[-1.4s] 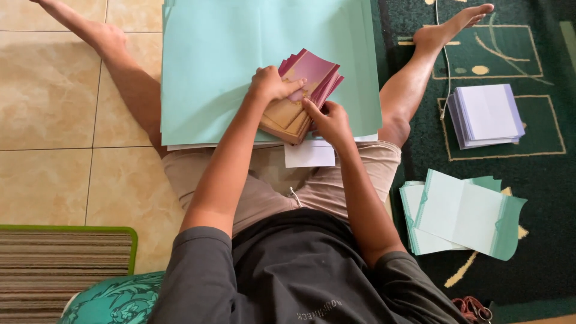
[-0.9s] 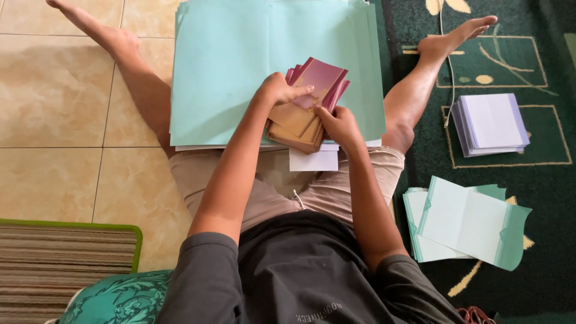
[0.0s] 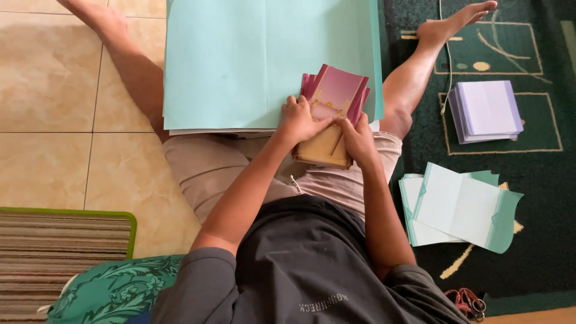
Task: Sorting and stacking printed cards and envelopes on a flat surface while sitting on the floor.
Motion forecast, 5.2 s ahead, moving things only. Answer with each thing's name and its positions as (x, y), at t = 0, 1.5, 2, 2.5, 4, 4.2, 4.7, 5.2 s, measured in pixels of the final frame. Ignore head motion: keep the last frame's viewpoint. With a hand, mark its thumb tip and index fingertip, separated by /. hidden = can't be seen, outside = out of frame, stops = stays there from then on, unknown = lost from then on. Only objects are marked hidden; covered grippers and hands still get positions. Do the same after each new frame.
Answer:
stack of pink and gold cards: (332, 115) (325, 51) (328, 58) (328, 61) (324, 57) (332, 63) stops
left hand: (332, 123)/(303, 106) (317, 72)/(298, 25) (324, 80)/(310, 34) (324, 83)/(313, 42) (324, 82)/(306, 44) (331, 82)/(316, 49) (333, 83)/(311, 52) (329, 84)/(306, 43)
right hand: (334, 117)/(346, 116) (332, 84)/(339, 50) (372, 62)/(366, 53) (387, 26)/outside (377, 61)/(351, 31) (405, 18)/(502, 4) (337, 89)/(358, 31) (354, 76)/(354, 45)

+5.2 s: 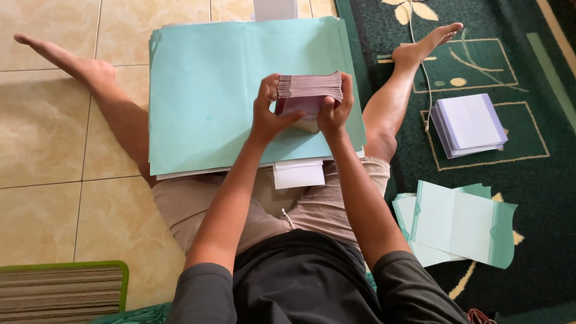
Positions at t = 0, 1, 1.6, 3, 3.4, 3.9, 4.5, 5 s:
stack of pink and gold cards: (307, 97) (306, 95) (281, 92) (405, 166) (443, 158) (424, 155) (438, 154) (438, 154)
left hand: (307, 115)/(281, 80) (310, 98)/(288, 81) (272, 83)/(259, 78) (389, 173)/(373, 155) (398, 165)/(385, 143) (389, 163)/(387, 142) (389, 148)/(392, 137) (401, 159)/(403, 148)
right hand: (329, 107)/(327, 77) (384, 88)/(350, 46) (282, 126)/(305, 75) (384, 180)/(391, 174) (437, 165)/(429, 163) (412, 153)/(418, 174) (476, 237)/(499, 266) (453, 235)/(482, 266)

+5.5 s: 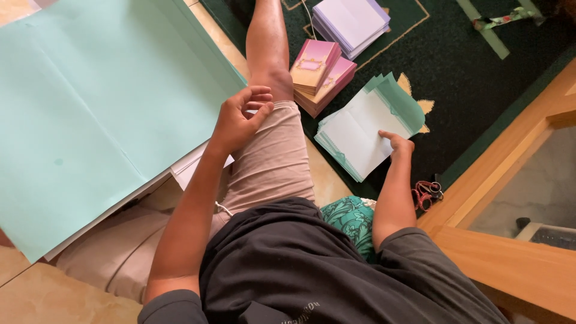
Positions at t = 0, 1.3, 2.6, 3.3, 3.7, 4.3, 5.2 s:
stack of green and white unfolded cards: (371, 125) (375, 122) (65, 57) (63, 64) (60, 63) (255, 77) (357, 117)
left hand: (272, 106)/(269, 91) (264, 103)/(261, 87) (6, 75)/outside (12, 77)/outside outside (212, 72)/(172, 31) (226, 76)/(217, 55)
right hand: (377, 129)/(403, 143) (383, 128)/(393, 132) (114, 38)/outside (103, 41)/outside (113, 55)/(108, 17) (289, 68)/(297, 43) (374, 47)/(378, 64)

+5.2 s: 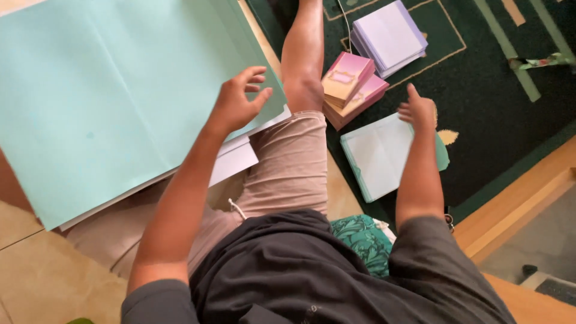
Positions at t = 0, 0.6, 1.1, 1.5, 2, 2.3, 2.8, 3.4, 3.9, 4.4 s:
stack of lavender unfolded cards: (389, 38) (376, 23) (376, 20) outside (137, 99) (144, 102) (137, 106) (134, 87) (14, 42) outside
left hand: (269, 91)/(264, 70) (242, 84)/(239, 67) (245, 85)/(244, 66) (246, 81)/(242, 63) (147, 120)/(133, 107) (136, 129)/(103, 106) (129, 121)/(97, 103) (129, 108)/(100, 94) (11, 64)/outside outside
right hand: (408, 84)/(409, 100) (368, 53)/(390, 67) (382, 34)/(386, 45) outside (211, 133)/(216, 103) (199, 116)/(198, 86) (196, 101)/(190, 68) (185, 91)/(184, 62) (75, 47)/(105, 43) (49, 60)/(92, 56)

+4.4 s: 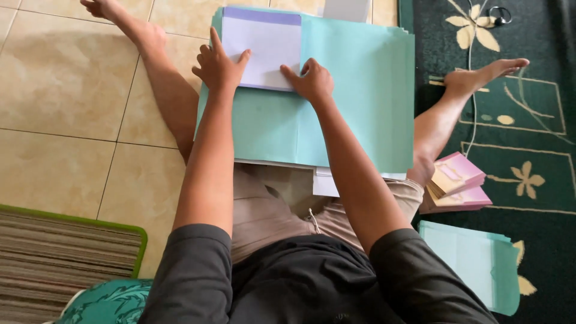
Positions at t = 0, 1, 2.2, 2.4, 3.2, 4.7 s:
lavender printed card: hidden (276, 84) (311, 124) (342, 137) (373, 158) (293, 156)
left hand: (247, 50)/(211, 28) (267, 96)/(267, 89) (277, 98)/(267, 84) (287, 105)/(274, 84) (341, 151)/(335, 128) (275, 91)/(276, 79)
right hand: (283, 68)/(305, 77) (293, 90)/(304, 89) (318, 99)/(320, 94) (357, 97)/(363, 93) (364, 137)/(379, 122) (279, 145)/(278, 122)

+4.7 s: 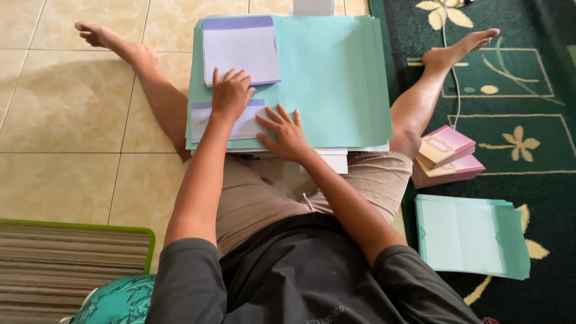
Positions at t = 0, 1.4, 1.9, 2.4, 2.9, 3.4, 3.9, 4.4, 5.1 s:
lavender printed card: (230, 121) (234, 137) (234, 137) (234, 137) (234, 137) (234, 137) hidden hidden hidden
lavender printed card: (240, 50) (324, 113) (322, 118) (325, 119) (330, 124) (263, 130) (232, 125) stops
lavender printed card: hidden hidden hidden hidden hidden hidden hidden (250, 54) (317, 120)
left hand: (253, 90)/(252, 78) (335, 138)/(324, 115) (325, 143)/(313, 120) (318, 131)/(305, 107) (323, 141)/(326, 125) (241, 145)/(252, 136) (236, 148)/(234, 134) (268, 86)/(270, 79) (349, 114)/(353, 92)
right hand: (258, 136)/(254, 115) (335, 111)/(345, 96) (335, 122)/(343, 101) (338, 123)/(345, 103) (356, 109)/(350, 105) (363, 109)/(350, 104) (354, 109)/(348, 106) (352, 111)/(350, 106) (347, 123)/(363, 106)

